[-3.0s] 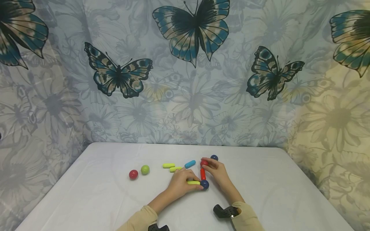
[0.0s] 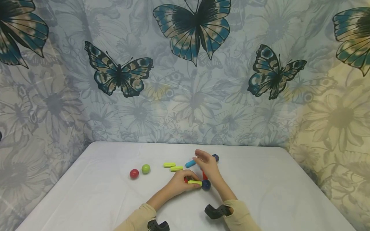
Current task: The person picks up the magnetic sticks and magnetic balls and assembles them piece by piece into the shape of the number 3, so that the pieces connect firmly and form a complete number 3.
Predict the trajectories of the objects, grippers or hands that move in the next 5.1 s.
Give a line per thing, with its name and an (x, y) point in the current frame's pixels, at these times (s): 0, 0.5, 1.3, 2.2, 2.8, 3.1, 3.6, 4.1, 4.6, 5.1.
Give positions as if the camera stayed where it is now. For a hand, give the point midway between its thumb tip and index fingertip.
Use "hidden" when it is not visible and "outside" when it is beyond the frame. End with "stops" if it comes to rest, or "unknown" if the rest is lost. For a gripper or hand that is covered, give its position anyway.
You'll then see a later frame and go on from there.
light blue magnetic stick: (191, 164) (190, 164) (191, 162) (189, 163) (188, 163) (189, 161) (194, 156) (201, 155) (204, 156) (203, 156)
right hand: (200, 154) (195, 158) (194, 160) (192, 163) (191, 163) (192, 161) (198, 155) (205, 154) (208, 154) (208, 155)

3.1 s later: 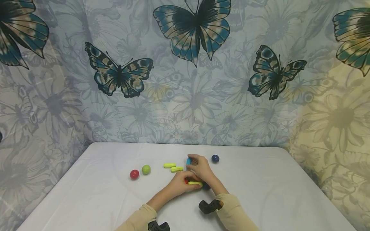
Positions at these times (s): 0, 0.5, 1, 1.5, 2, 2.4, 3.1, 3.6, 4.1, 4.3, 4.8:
light blue magnetic stick: (189, 161) (195, 156) (201, 155) (204, 156) stops
right hand: (193, 162) (198, 155) (205, 154) (208, 155) (208, 156) (209, 156) (210, 156) (209, 155) (210, 152) (213, 150) (222, 153)

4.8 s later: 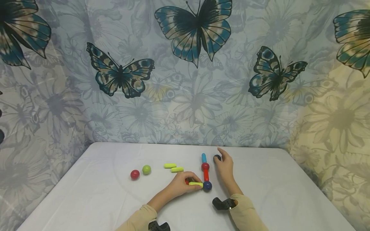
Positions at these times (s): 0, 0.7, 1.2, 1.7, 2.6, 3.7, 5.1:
dark blue magnetic ball: (217, 158) (216, 158) (213, 155) (210, 152) (207, 151) stops
right hand: (222, 153) (221, 157) (218, 154) (216, 151) (213, 149) stops

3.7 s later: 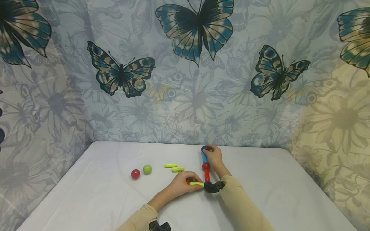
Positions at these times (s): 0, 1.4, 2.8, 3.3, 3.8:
left hand: (208, 186) (207, 186) (208, 185) (193, 166) (178, 161)
right hand: (210, 148) (212, 150) (211, 162) stops

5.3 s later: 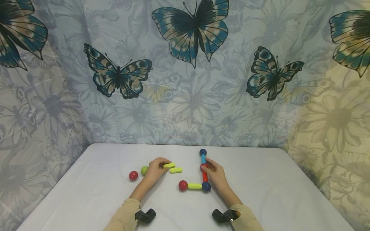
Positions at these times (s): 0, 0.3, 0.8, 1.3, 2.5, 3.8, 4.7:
yellow-green magnetic stick: (169, 166) (169, 165) (172, 164) (177, 160) (190, 153) (194, 151) (193, 152)
left hand: (174, 167) (174, 167) (177, 165) (183, 162) (195, 154) stops

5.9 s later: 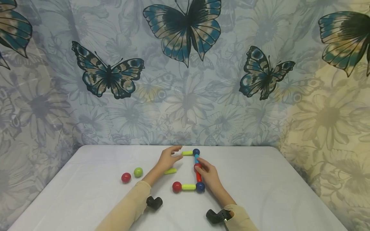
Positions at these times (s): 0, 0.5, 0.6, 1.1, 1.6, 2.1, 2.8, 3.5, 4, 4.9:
green magnetic ball: (138, 172) (138, 172) (138, 172) (138, 172) (138, 172) (138, 172) (139, 172) (139, 172) (139, 172) (160, 155)
left hand: (187, 152) (180, 153) (177, 154) (165, 156) (152, 162) (146, 169) (145, 171) (145, 171) (146, 171) (166, 154)
right hand: (201, 163) (201, 163) (201, 163) (201, 163) (201, 163) (202, 164) (202, 162) (205, 155) stops

